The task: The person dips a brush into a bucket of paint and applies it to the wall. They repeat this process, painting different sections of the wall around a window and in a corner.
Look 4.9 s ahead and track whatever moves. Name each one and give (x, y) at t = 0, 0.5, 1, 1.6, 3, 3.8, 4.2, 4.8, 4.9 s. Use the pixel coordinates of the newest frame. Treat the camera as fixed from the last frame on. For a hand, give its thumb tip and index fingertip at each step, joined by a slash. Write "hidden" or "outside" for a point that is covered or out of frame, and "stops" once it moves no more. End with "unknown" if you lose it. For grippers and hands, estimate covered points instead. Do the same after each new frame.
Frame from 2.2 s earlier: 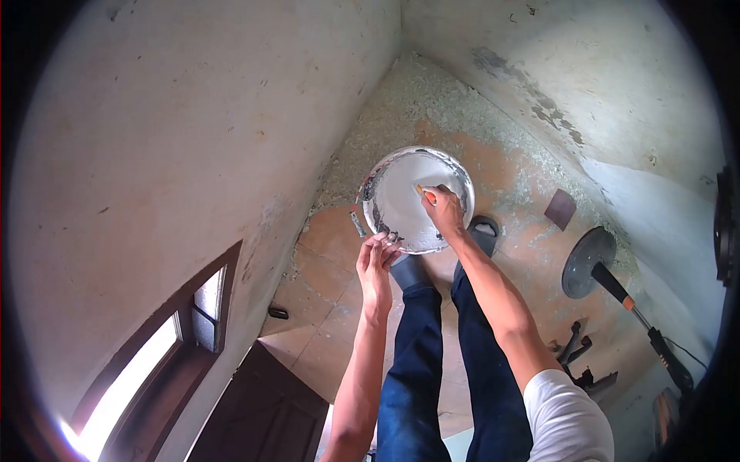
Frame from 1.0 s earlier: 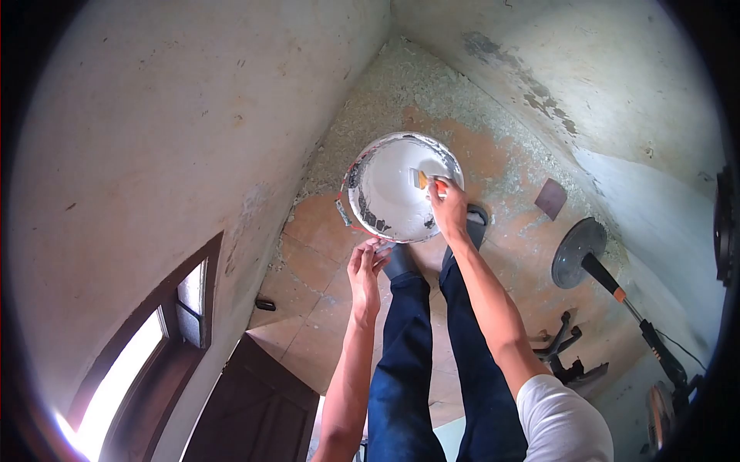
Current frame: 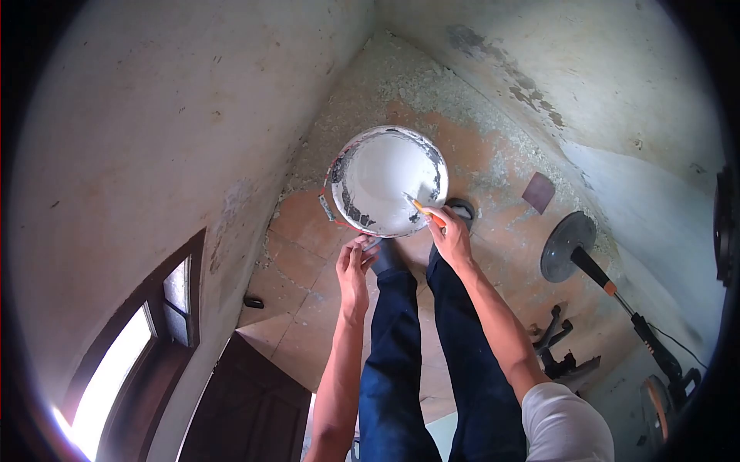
paintbrush with yellow and orange handle: (420, 208) (420, 209) (420, 211) (469, 222) hidden hidden hidden hidden hidden
left hand: (355, 241)/(364, 237) (371, 250)/(380, 247) (365, 245)/(375, 241) (381, 346)/(394, 335) unknown
right hand: (427, 219)/(427, 207) (427, 218)/(427, 208) (430, 219)/(428, 209) (506, 214)/(486, 231) unknown

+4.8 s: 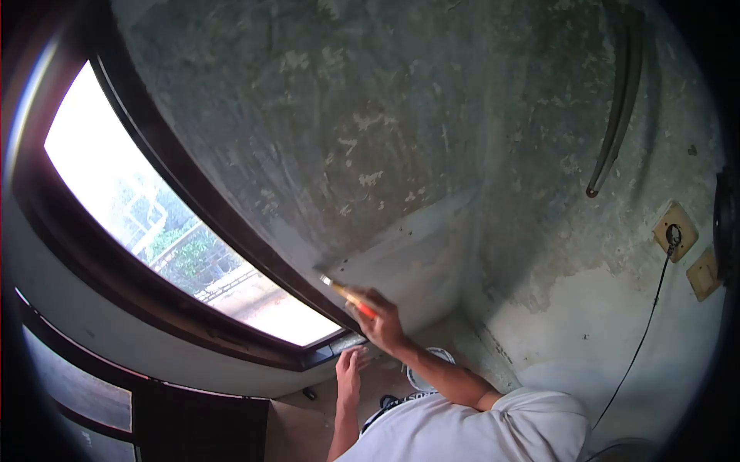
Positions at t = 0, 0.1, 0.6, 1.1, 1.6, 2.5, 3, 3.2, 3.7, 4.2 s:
paintbrush with yellow and orange handle: (346, 295) (373, 274) (366, 279) (339, 295) (351, 286) (329, 298) (360, 272) (367, 270) (396, 266) (398, 264)
left hand: (355, 352)/(362, 348) (349, 351)/(356, 347) (347, 359)/(353, 355) (344, 362)/(350, 358) (334, 369)/(340, 365) (330, 364)/(337, 361) (331, 365)/(338, 361) (339, 366)/(341, 361) (335, 364)/(317, 354) (338, 357)/(321, 347)
right hand: (351, 303)/(351, 289) (379, 283)/(378, 268) (370, 288)/(368, 277) (348, 302)/(346, 295) (355, 295)/(354, 289) (339, 309)/(339, 305) (363, 282)/(363, 276) (373, 281)/(371, 278) (399, 283)/(403, 273) (403, 284)/(406, 273)

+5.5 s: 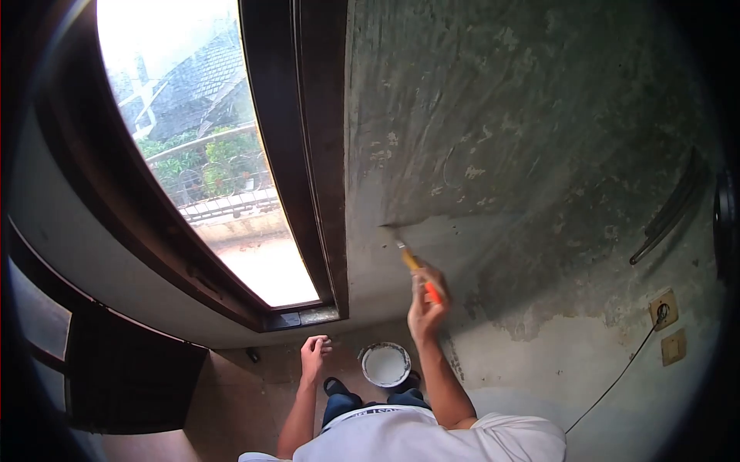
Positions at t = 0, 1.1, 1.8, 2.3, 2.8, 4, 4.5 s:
paintbrush with yellow and orange handle: (412, 263) (474, 247) (501, 245) (538, 239) (530, 238) (499, 242) (495, 244)
left hand: (320, 337)/(326, 336) (328, 359)/(333, 355) (364, 351)/(368, 345) (390, 334)/(394, 330) (399, 331)/(402, 328) (412, 328)/(415, 327) (419, 332)/(422, 330)
right hand: (417, 276)/(416, 273) (475, 261)/(474, 254) (501, 257)/(500, 250) (539, 248)/(538, 240) (530, 246)/(532, 238) (505, 255)/(508, 246) (499, 262)/(501, 254)

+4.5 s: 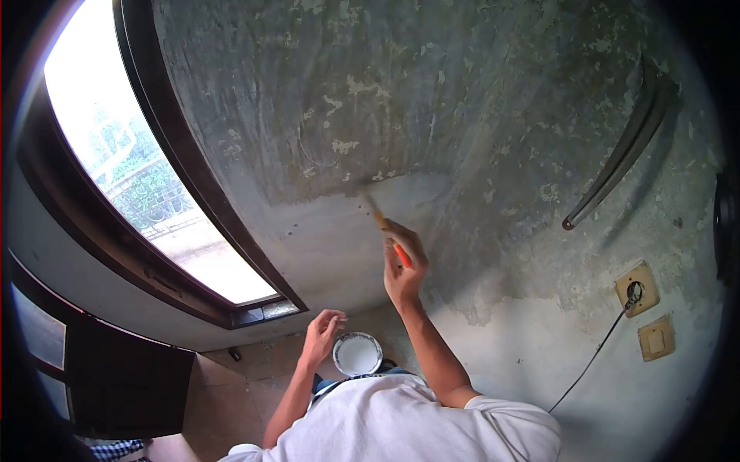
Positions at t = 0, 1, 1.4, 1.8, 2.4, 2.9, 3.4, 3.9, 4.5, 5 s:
paintbrush with yellow and orange handle: (380, 219) (339, 227) (365, 219) (351, 223) (415, 230) (340, 237) (372, 228) (313, 255) (342, 258) (440, 240)
left hand: (337, 317)/(344, 316) (326, 326)/(333, 324) (320, 322)/(326, 320) (300, 330)/(307, 328) (284, 333)/(291, 331) (312, 327)/(318, 325) (307, 333)/(314, 330) (305, 331)/(311, 328) (320, 332)/(326, 329) (327, 334)/(331, 331)
right hand: (389, 239)/(389, 230) (336, 247)/(333, 237) (373, 241)/(373, 232) (348, 244)/(348, 233) (416, 240)/(419, 230) (338, 256)/(339, 244) (366, 251)/(369, 239) (318, 268)/(318, 259) (343, 276)/(346, 266) (435, 250)/(438, 243)

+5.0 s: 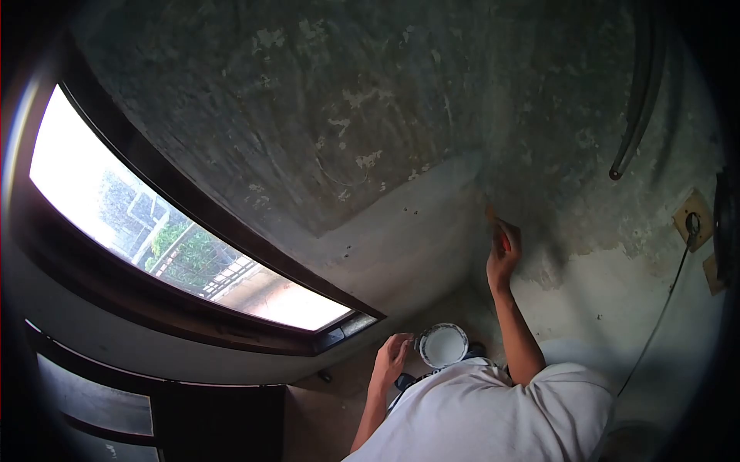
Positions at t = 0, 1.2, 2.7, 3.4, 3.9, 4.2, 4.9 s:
paintbrush with yellow and orange handle: (493, 218) (376, 272) (490, 184) (486, 208) (518, 181) (516, 178) (505, 172)
left hand: (407, 342)/(411, 337) (405, 346)/(408, 341) (417, 339)/(420, 333) (434, 338)/(438, 331) (433, 341)/(437, 334) (435, 341)/(439, 332) (442, 334)/(445, 328)
right hand: (490, 230)/(492, 222) (385, 286)/(384, 274) (494, 196)/(495, 185) (495, 218)/(495, 207) (518, 197)/(520, 186) (519, 192)/(522, 183) (510, 186)/(514, 175)

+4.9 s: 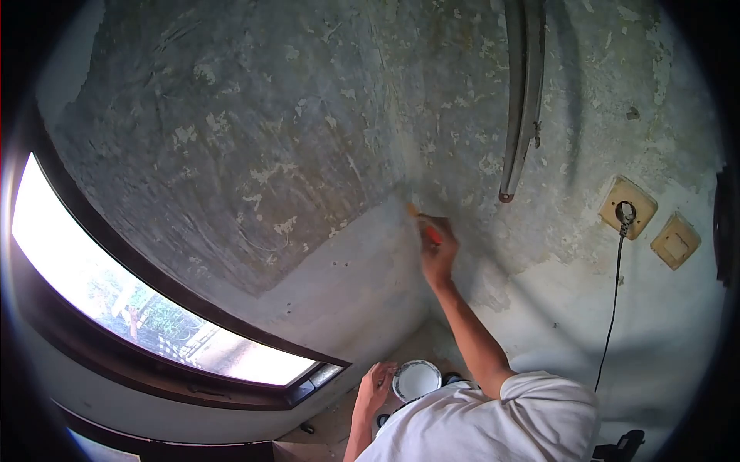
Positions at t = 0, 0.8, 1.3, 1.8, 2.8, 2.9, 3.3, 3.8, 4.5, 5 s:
paintbrush with yellow and orange handle: (416, 215) (379, 251) (425, 362) (420, 406) (419, 383) (417, 383) (413, 384) (409, 383) (414, 381) (424, 388)
left hand: (391, 372)/(394, 366) (382, 378)/(384, 372) (357, 423)/(354, 425) (356, 420)/(359, 431) (404, 412)/(399, 413) (405, 410)/(401, 410) (394, 406)/(391, 408) (395, 406)/(392, 409) (395, 409)/(392, 408) (404, 411)/(401, 409)
right hand: (424, 226)/(425, 216) (389, 261)/(388, 255) (441, 358)/(438, 359) (433, 404)/(430, 405) (424, 380)/(423, 381) (420, 380)/(421, 381) (414, 382)/(416, 382) (409, 383)/(410, 381) (418, 379)/(419, 380) (428, 387)/(428, 387)

